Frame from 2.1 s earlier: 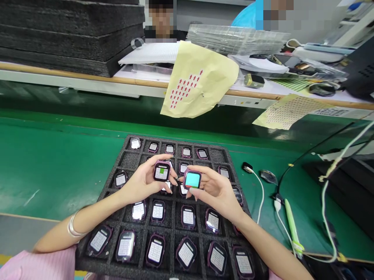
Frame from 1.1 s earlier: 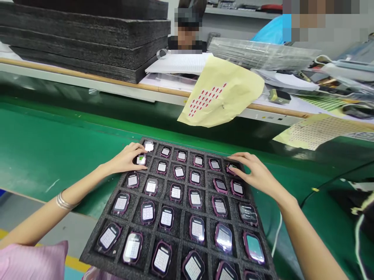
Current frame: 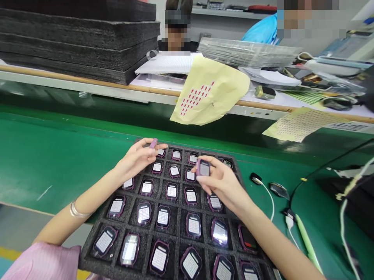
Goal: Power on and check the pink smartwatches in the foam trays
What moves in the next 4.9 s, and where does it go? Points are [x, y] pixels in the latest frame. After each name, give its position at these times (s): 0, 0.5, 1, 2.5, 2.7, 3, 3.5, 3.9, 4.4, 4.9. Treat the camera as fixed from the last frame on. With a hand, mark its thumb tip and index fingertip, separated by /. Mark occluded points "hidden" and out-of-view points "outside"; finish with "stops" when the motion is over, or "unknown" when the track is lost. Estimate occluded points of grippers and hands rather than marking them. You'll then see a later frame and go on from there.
pink smartwatch: [154, 144] [168, 174] [168, 174] hidden hidden hidden [143, 163] [171, 174] [171, 176] [170, 179]
pink smartwatch: [203, 169] [197, 180] [196, 186] hidden hidden hidden [215, 172] [206, 180] [203, 179] [206, 183]
left hand: [155, 151]/[156, 142] [167, 184]/[179, 164] [173, 171]/[179, 166] unknown
right hand: [199, 176]/[200, 158] [197, 175]/[192, 169] [199, 181]/[191, 172] unknown

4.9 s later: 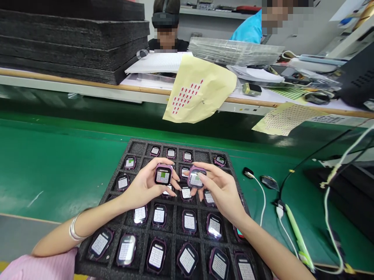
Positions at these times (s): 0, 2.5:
pink smartwatch: [155, 150] [155, 139]
pink smartwatch: [188, 156] [195, 151]
left hand: [173, 185]/[174, 164] [158, 147]/[156, 136]
right hand: [199, 174]/[193, 162] [190, 161]/[190, 147]

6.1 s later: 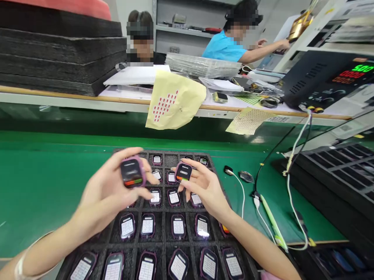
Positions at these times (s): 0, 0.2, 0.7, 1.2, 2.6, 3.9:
pink smartwatch: [133, 173] [150, 176] [152, 181] [151, 181] [138, 158] [133, 158]
pink smartwatch: [184, 173] [182, 179] [180, 183] [182, 183] [173, 159] [170, 159]
pink smartwatch: [157, 159] [157, 159] [157, 159] [157, 159] [157, 159] [168, 174]
left hand: [147, 188]/[146, 154] [161, 181]/[160, 159] [158, 180]/[162, 160] [160, 188]/[160, 159] [143, 165]/[143, 152] [143, 180]/[143, 162]
right hand: [183, 180]/[182, 159] [184, 183]/[181, 166] [180, 189]/[178, 168] [185, 185]/[179, 170] [171, 161]/[167, 151] [164, 186]/[164, 163]

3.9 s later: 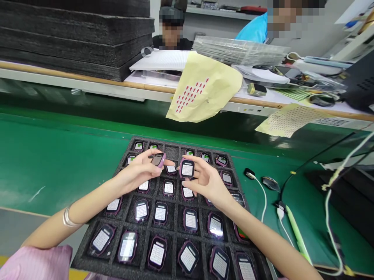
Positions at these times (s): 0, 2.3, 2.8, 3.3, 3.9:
pink smartwatch: [158, 160] hidden hidden hidden [168, 175]
pink smartwatch: [187, 169] hidden hidden [199, 172] [195, 174]

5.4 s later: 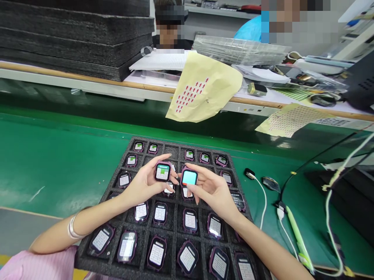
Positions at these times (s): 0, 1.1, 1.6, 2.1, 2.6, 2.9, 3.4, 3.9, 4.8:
pink smartwatch: [162, 172] [153, 159] [152, 159] [152, 161] hidden hidden hidden [153, 164] [153, 164]
pink smartwatch: [189, 178] [172, 152] stops
pink smartwatch: [171, 168] [171, 168] [171, 168] [171, 168] [171, 168] [174, 168] [167, 162] [171, 175] [170, 176]
pink smartwatch: [186, 171] [186, 171] [186, 171] [186, 171] [188, 167] [190, 168] [198, 175] [204, 177] [201, 180]
left hand: [174, 182]/[173, 155] [160, 168]/[160, 151] [160, 167]/[159, 152] [158, 169]/[160, 153] [166, 171]/[165, 162] [173, 174]/[173, 166] [173, 173]/[174, 156] [175, 183]/[180, 162] [170, 183]/[179, 165]
right hand: [188, 186]/[185, 164] [179, 166]/[173, 159] [188, 170]/[183, 164] [191, 175]/[186, 165] [188, 173]/[185, 161] [188, 178]/[187, 157] [194, 186]/[192, 162] [203, 172]/[199, 164] [200, 180]/[197, 166]

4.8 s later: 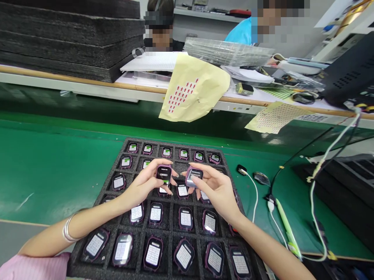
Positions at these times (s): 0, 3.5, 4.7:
pink smartwatch: [164, 175] [125, 159] [162, 171]
pink smartwatch: [194, 177] [197, 164] [192, 175]
left hand: [164, 182]/[172, 164] [147, 177]/[142, 145] [171, 181]/[171, 154]
right hand: [193, 177]/[190, 163] [195, 169]/[196, 149] [193, 180]/[189, 161]

